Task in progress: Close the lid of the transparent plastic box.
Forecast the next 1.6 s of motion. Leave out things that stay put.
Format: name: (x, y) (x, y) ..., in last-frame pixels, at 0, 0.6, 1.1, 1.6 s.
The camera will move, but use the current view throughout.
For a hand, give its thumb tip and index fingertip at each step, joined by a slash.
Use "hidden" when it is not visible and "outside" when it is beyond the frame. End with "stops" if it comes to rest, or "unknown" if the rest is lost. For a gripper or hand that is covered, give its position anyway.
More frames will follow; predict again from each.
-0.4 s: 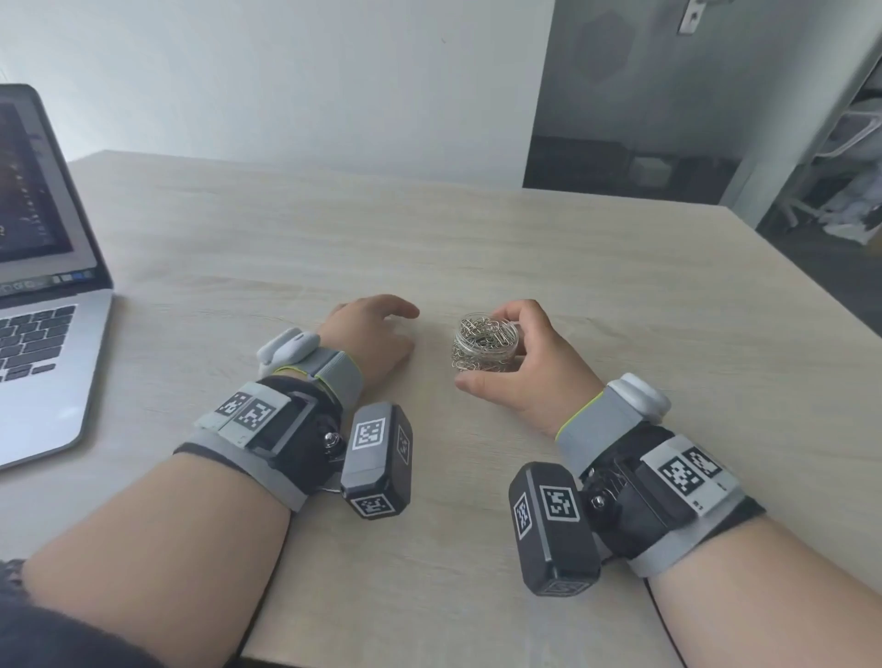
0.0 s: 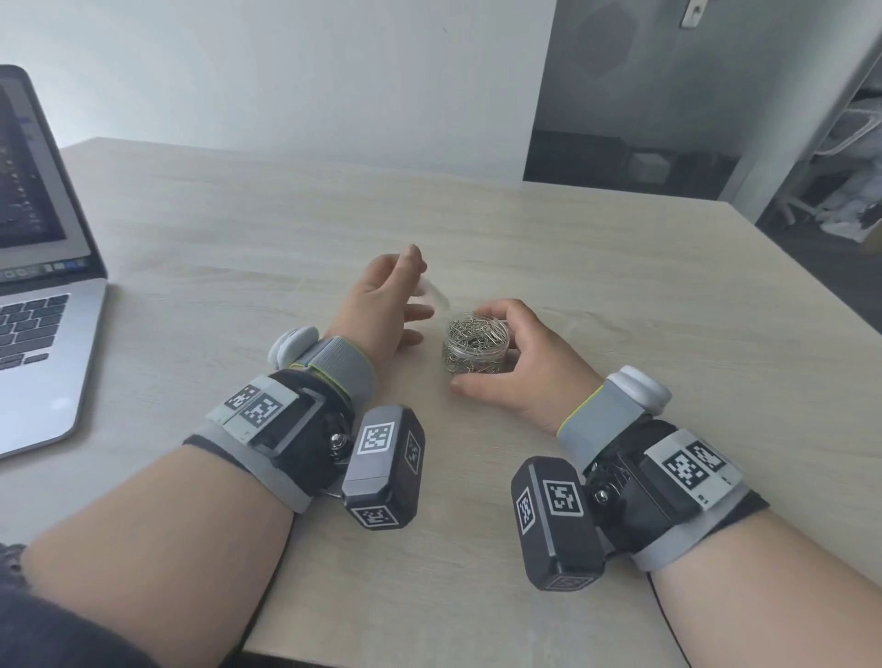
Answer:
round transparent plastic lid: (433, 293) (470, 317) (471, 331) (475, 324)
left hand: (415, 244)/(427, 268) (490, 336)/(477, 302) (505, 350)/(481, 313) (500, 346)/(494, 299)
right hand: (446, 386)/(471, 318) (449, 378)/(470, 324) (457, 376)/(465, 334) (458, 366)/(473, 334)

